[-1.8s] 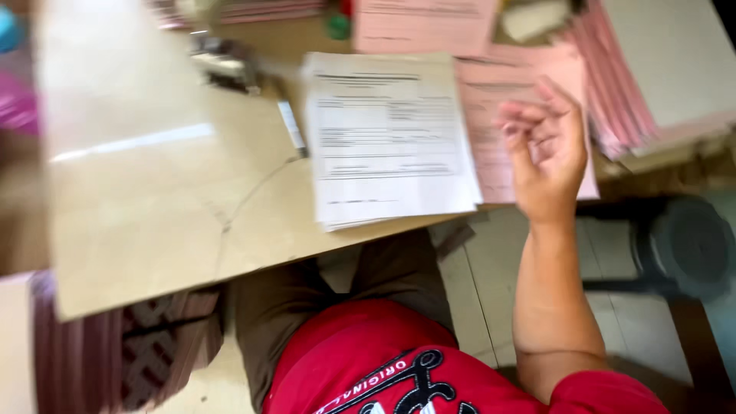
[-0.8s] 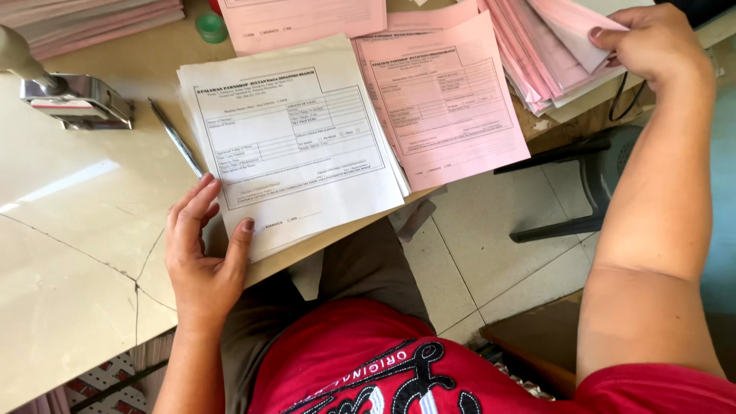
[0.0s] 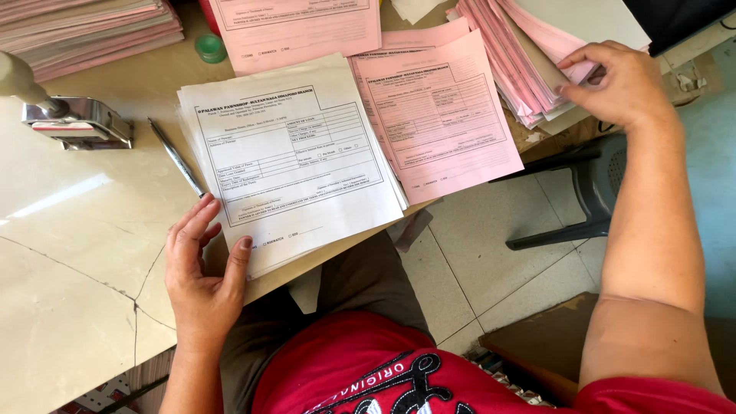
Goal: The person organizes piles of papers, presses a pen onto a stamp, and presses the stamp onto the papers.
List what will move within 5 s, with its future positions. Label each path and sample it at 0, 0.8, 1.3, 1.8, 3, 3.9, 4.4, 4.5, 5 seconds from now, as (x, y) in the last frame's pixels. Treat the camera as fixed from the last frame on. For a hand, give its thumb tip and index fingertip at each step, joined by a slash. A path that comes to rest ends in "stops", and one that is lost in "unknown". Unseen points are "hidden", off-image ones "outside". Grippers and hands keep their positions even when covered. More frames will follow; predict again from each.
paper bundle with white terms page: (581, 25) (560, 7) (401, 55) outside (17, 315) outside outside outside outside
left hand: (243, 239)/(216, 205) (241, 240)/(220, 209) (232, 243)/(198, 208) outside (129, 296)/(63, 264) outside outside outside outside

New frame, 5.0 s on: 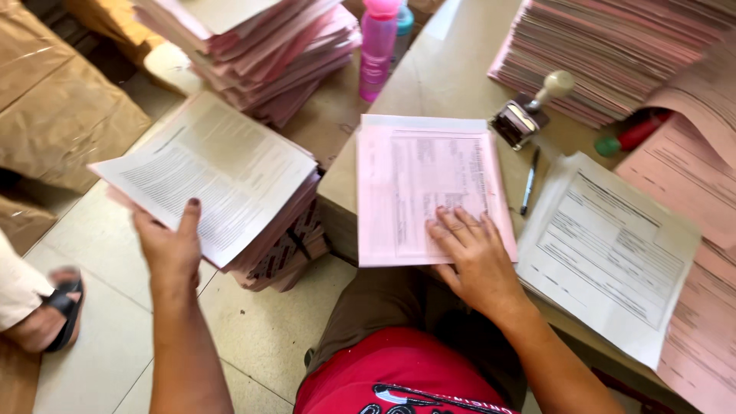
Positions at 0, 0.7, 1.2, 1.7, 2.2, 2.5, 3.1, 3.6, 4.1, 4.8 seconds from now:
metal numbering stamp with cream handle: (523, 115) (523, 115) (523, 115) (523, 115) (486, 121) (424, 195) (452, 232) (443, 228) (446, 232) (448, 235)
pen with black cap: (529, 182) (529, 182) (529, 182) (529, 182) (529, 182) (529, 182) (530, 171) (642, 122) (542, 245) (537, 256)
pink form sheet: (425, 195) (409, 177) (452, 200) (442, 202) (447, 188) stops
pink form sheet: hidden (437, 231) (397, 250) (446, 129) stops
left hand: (201, 203)/(161, 198) (383, 227)/(414, 205) (384, 225)/(422, 220) (452, 291)/(453, 239) (442, 178)/(463, 166) (393, 142)/(439, 146) (452, 209)/(481, 204) (441, 199)/(462, 202) (442, 207)/(469, 205) (445, 210)/(470, 206)
right hand: (432, 270)/(431, 223) (465, 223)/(467, 196) (467, 256)/(452, 241) (555, 100)/(546, 79) (496, 149)/(512, 139) (501, 200)/(494, 184) (545, 168)/(530, 171) (599, 128)/(598, 121) (499, 236)/(491, 230) (492, 242)/(483, 244)

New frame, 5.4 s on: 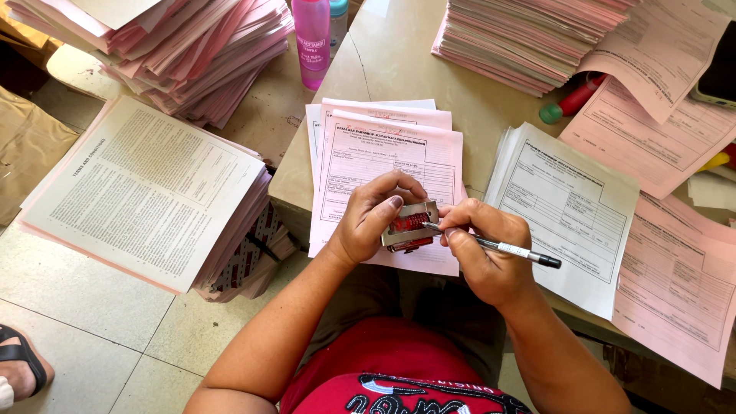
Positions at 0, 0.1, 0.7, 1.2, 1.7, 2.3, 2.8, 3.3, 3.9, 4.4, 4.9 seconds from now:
pen with black cap: (495, 245) (495, 246) (499, 234) (492, 235) (496, 239) (496, 241) (498, 241) (497, 241) (495, 241) (508, 234) (458, 218)
right hand: (451, 227)/(442, 232) (452, 228)/(443, 233) (458, 226)/(449, 229) (450, 227)/(442, 232) (453, 228)/(444, 233) (456, 227)/(446, 231) (455, 228)/(446, 232) (456, 227)/(446, 229) (453, 227)/(446, 230) (466, 209)/(456, 201) (431, 202)/(425, 185)

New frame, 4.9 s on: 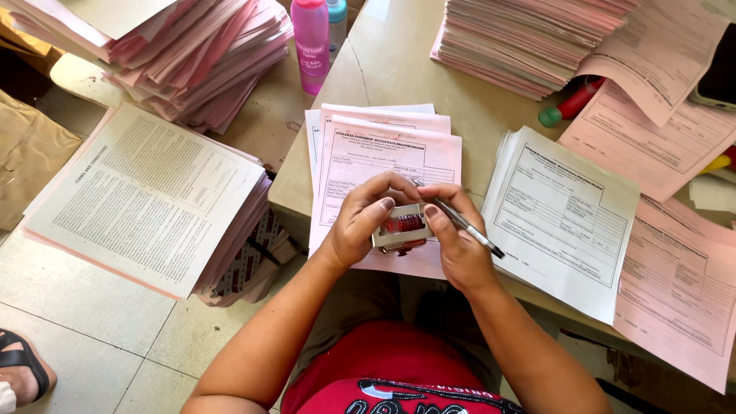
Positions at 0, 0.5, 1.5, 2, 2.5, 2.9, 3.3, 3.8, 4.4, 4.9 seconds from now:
metal numbering stamp with cream handle: (401, 229) (402, 226) (402, 225) (403, 225) (428, 208) (473, 226) (418, 209) (265, 220) (369, 129) (345, 137)
pen with black cap: (460, 221) (460, 220) (459, 224) (460, 222) (476, 163) stops
pink form sheet: (679, 292) (679, 292) (679, 292) (679, 292) (679, 292) (669, 321) (688, 258) (416, 201) (415, 207) (402, 206)
left hand: (395, 207)/(422, 196) (396, 203)/(423, 196) (394, 203)/(421, 198) (398, 205)/(424, 199) (411, 179)/(440, 174) (462, 185)/(494, 182) (393, 174)/(426, 163) (217, 192)/(258, 165) (401, 250)/(403, 205) (401, 290)/(402, 242)
right hand: (432, 205)/(426, 189) (433, 207)/(427, 191) (433, 206)/(426, 191) (443, 203)/(433, 189) (532, 202)/(516, 178) (652, 386)/(662, 344) (668, 311)/(663, 274) (399, 290)/(392, 225) (376, 106)/(400, 111) (330, 98)/(351, 106)

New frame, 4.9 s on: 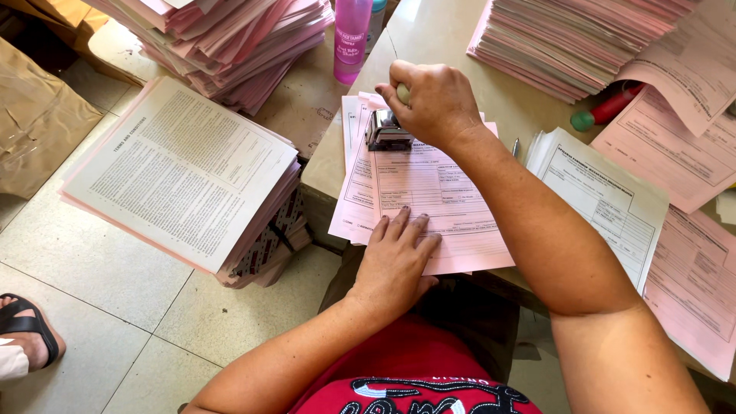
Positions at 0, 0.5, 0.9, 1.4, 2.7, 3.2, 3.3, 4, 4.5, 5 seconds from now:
metal numbering stamp with cream handle: (390, 127) (389, 128) (390, 127) (456, 79) (429, 138) (418, 138) (420, 139) (452, 124) (429, 119) (388, 117)
pink form sheet: (437, 201) (437, 201) (439, 204) (451, 209) (470, 260) (467, 247) (465, 242) (460, 204) (453, 224) (434, 215)
left hand: (431, 284)/(437, 236) (431, 287)/(437, 237) (434, 273)/(433, 249) (431, 266)/(431, 272) (437, 323)/(456, 315) (448, 307)/(454, 297) (441, 325)/(458, 294) (427, 254)/(430, 258) (446, 287)/(453, 290) (425, 283)/(434, 285)
right hand: (380, 86)/(399, 96) (381, 88)/(398, 97) (384, 84)/(404, 92) (456, 18)/(475, 34) (427, 94)/(447, 108) (418, 96)/(439, 110) (422, 97)/(444, 112) (461, 78)/(479, 94) (428, 72)/(448, 88) (378, 77)/(395, 85)

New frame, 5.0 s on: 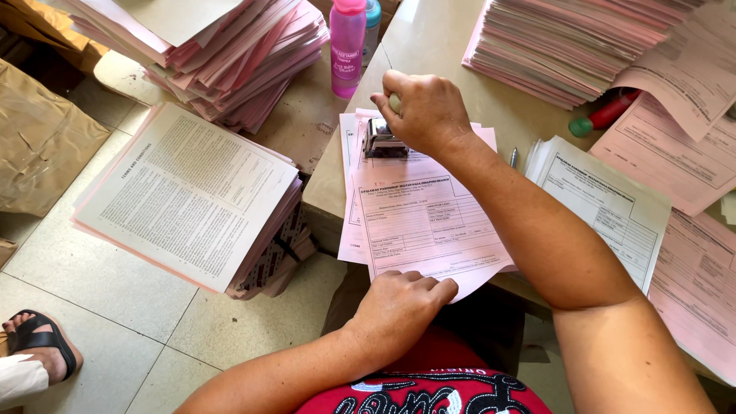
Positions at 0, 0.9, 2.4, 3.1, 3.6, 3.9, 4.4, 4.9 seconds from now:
metal numbering stamp with cream handle: (386, 135) (384, 135) (528, 105) stops
pink form sheet: (435, 228) (428, 224) (436, 186) (415, 130) (392, 57) (425, 57) (423, 70) (512, 124)
pink form sheet: hidden hidden hidden (430, 221) (440, 157) (346, 96) (408, 116) (463, 134)
pink form sheet: hidden hidden hidden (499, 162) (499, 162) (458, 197) (490, 247) (571, 364)
left hand: (428, 297)/(437, 299) (422, 291)/(432, 293) (453, 307)/(469, 256) (362, 134)/(370, 122) (344, 117)/(381, 93) (356, 130)/(394, 100) (359, 130)/(397, 99) (420, 189)/(474, 175)
right hand: (375, 96)/(392, 102) (374, 97)/(393, 105) (595, 175)/(610, 161) (489, 272)/(466, 261) (482, 213)/(476, 216) (457, 245)/(444, 225) (518, 268)/(493, 265) (572, 381)/(559, 364)

